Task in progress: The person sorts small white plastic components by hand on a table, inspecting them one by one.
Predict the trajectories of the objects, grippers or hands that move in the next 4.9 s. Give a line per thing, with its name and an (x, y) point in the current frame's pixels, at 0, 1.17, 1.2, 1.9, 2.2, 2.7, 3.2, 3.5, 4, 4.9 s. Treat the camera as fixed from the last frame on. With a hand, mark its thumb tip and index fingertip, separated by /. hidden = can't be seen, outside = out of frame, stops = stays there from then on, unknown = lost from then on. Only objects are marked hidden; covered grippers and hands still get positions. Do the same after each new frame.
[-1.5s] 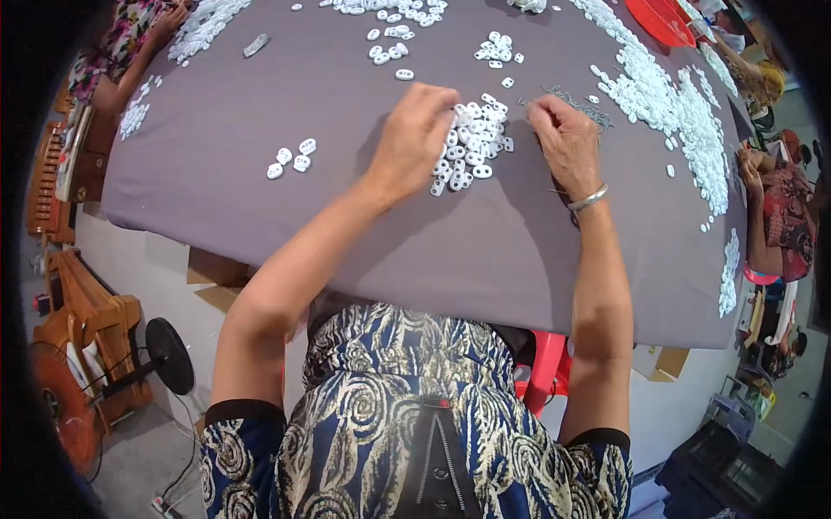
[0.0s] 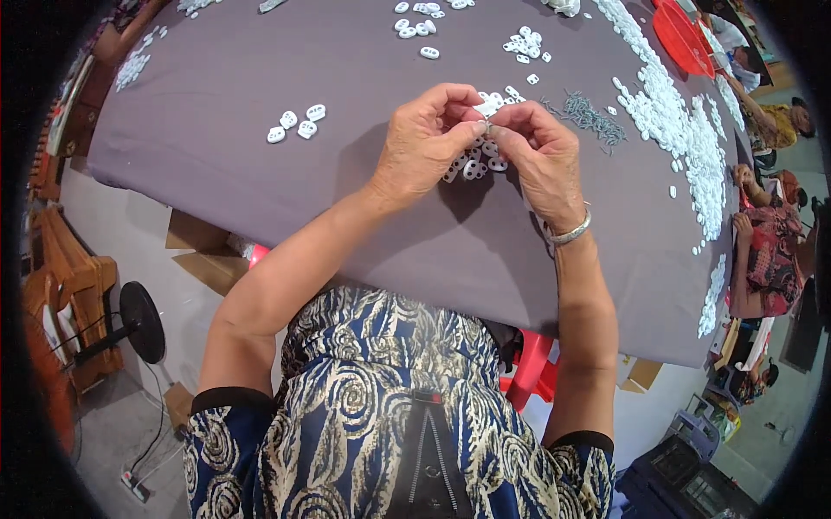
small white plastic insert: (482, 126) (483, 123) (484, 123) (488, 128) (483, 128) (449, 127) (445, 132) (448, 132) (469, 157) (468, 166)
white oval plastic shell: hidden hidden hidden hidden hidden hidden (473, 170) (462, 173) (484, 142) (471, 157)
left hand: (480, 123)/(481, 105) (476, 117)/(483, 112) (475, 117)/(482, 112) (485, 130)/(488, 110) (481, 127)/(484, 115) (446, 128)/(449, 116) (446, 134)/(447, 122) (447, 134)/(448, 120) (461, 160)/(466, 134) (460, 168)/(469, 133)
right hand: (495, 129)/(495, 125) (493, 126)/(500, 121) (492, 126)/(498, 122) (498, 118)/(497, 121) (492, 124)/(492, 126) (473, 171)/(485, 156) (476, 176)/(475, 159) (472, 178)/(468, 161) (489, 139)/(482, 137) (477, 149)/(468, 150)

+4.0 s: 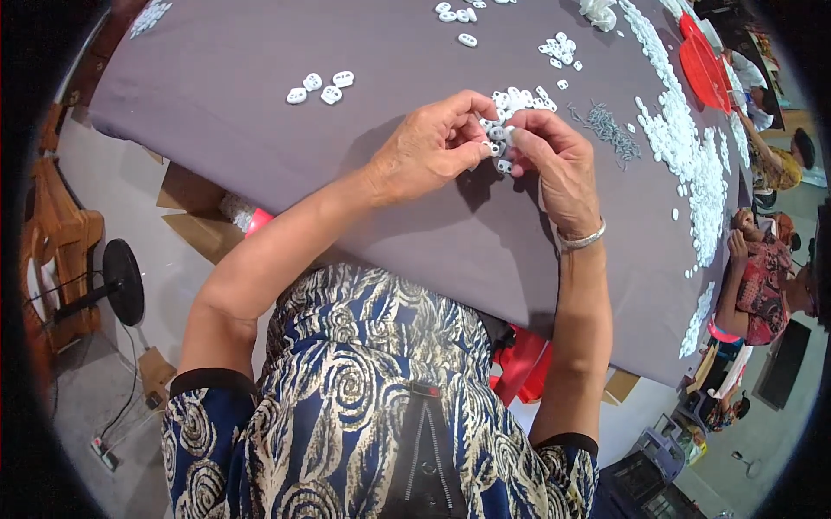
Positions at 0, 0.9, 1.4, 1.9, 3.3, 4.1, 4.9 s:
small white plastic insert: (492, 148) (490, 157) (490, 157) (488, 144) (473, 105) (487, 138) (487, 156)
white oval plastic shell: hidden hidden hidden hidden (472, 177) (515, 135) (492, 143)
white oval plastic shell: (510, 135) (495, 148) (500, 149) (507, 203) hidden hidden hidden
left hand: (484, 149)/(492, 124) (483, 157)/(497, 124) (486, 156)/(497, 122) (486, 143)/(490, 117) (468, 107)/(470, 86) (481, 136)/(489, 108) (483, 156)/(498, 115)
right hand: (516, 133)/(508, 130) (503, 141)/(492, 140) (508, 135)/(501, 138) (509, 196)/(515, 194) (479, 185)/(488, 165) (514, 135)/(512, 131) (501, 137)/(497, 141)

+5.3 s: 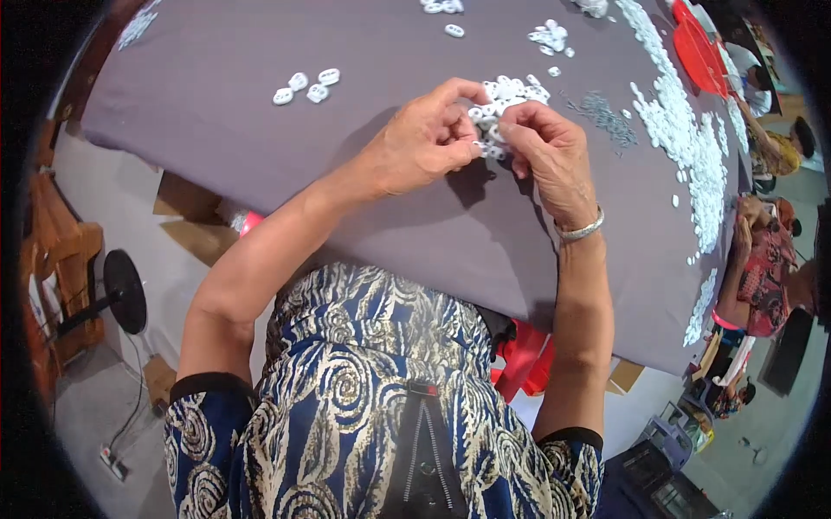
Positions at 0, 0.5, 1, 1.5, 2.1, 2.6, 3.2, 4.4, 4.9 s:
small white plastic insert: (479, 148) (470, 141) (470, 140) (474, 140) (475, 143) (476, 145) (473, 142) (471, 139) (467, 129)
white oval plastic shell: (499, 131) (486, 168) (486, 168) (486, 168) (486, 168) (486, 168) (486, 168) (485, 169) (487, 150)
left hand: (474, 146)/(485, 107) (469, 139)/(472, 103) (467, 138)/(470, 107) (471, 140)/(477, 108) (470, 144)/(482, 106) (469, 146)/(484, 107) (469, 147)/(479, 106) (466, 136)/(465, 99) (466, 126)/(458, 91)
right hand: (504, 125)/(498, 129) (565, 119)/(568, 117) (575, 111)/(579, 109) (522, 122)/(511, 113) (489, 129)/(481, 131) (485, 127)/(479, 133) (479, 129)/(477, 137) (498, 161)/(503, 154) (493, 149)/(498, 148)

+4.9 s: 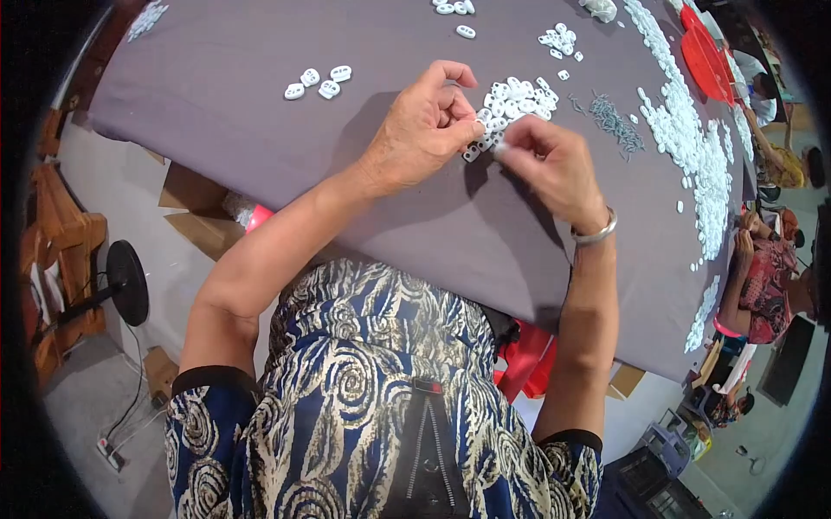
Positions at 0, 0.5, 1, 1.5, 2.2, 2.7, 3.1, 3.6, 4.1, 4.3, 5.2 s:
small white plastic insert: (482, 128) (487, 150) (486, 154) (486, 154) (486, 155) (486, 154) (487, 149) (485, 146) (483, 140) (484, 136) hidden
white oval plastic shell: (500, 151) (506, 128) (497, 133) (494, 134) (493, 135) (490, 137) (492, 135) (487, 137) (491, 138) (493, 142) hidden
left hand: (480, 126)/(474, 91) (481, 146)/(490, 111) (480, 154)/(491, 114) (478, 154)/(492, 114) (481, 153)/(498, 111) (483, 153)/(499, 112) (479, 146)/(493, 111) (478, 144)/(489, 107) (479, 138)/(492, 103) (487, 132)/(495, 101) (483, 125)/(498, 102)
right hand: (506, 150)/(511, 149) (515, 121)/(508, 124) (507, 124)/(499, 127) (504, 126)/(497, 127) (503, 128)/(497, 126) (500, 130)/(495, 130) (499, 131)/(496, 128) (490, 139)/(489, 133) (486, 149)/(493, 125) (482, 149)/(491, 126) (469, 150)/(480, 146)

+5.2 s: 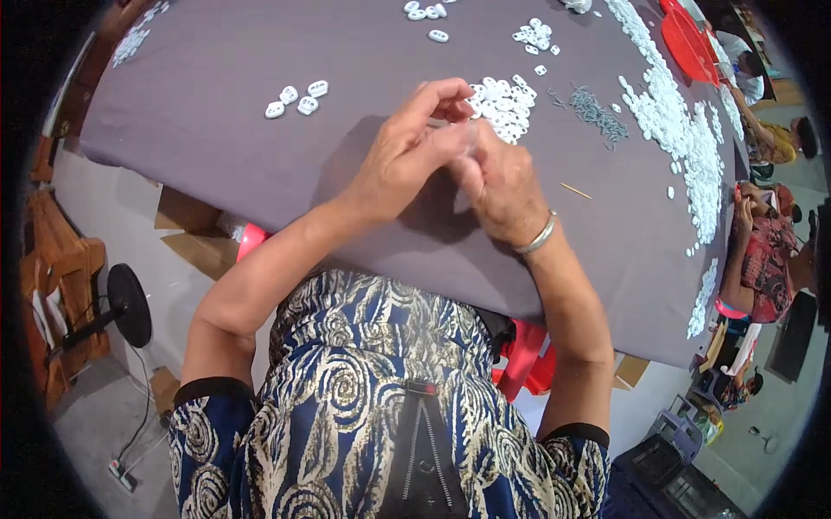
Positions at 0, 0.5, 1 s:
left hand: (462, 129)/(477, 105) (439, 123)/(456, 129) (449, 106)/(458, 113)
right hand: (452, 155)/(462, 150) (416, 175)/(413, 157) (422, 166)/(428, 140)

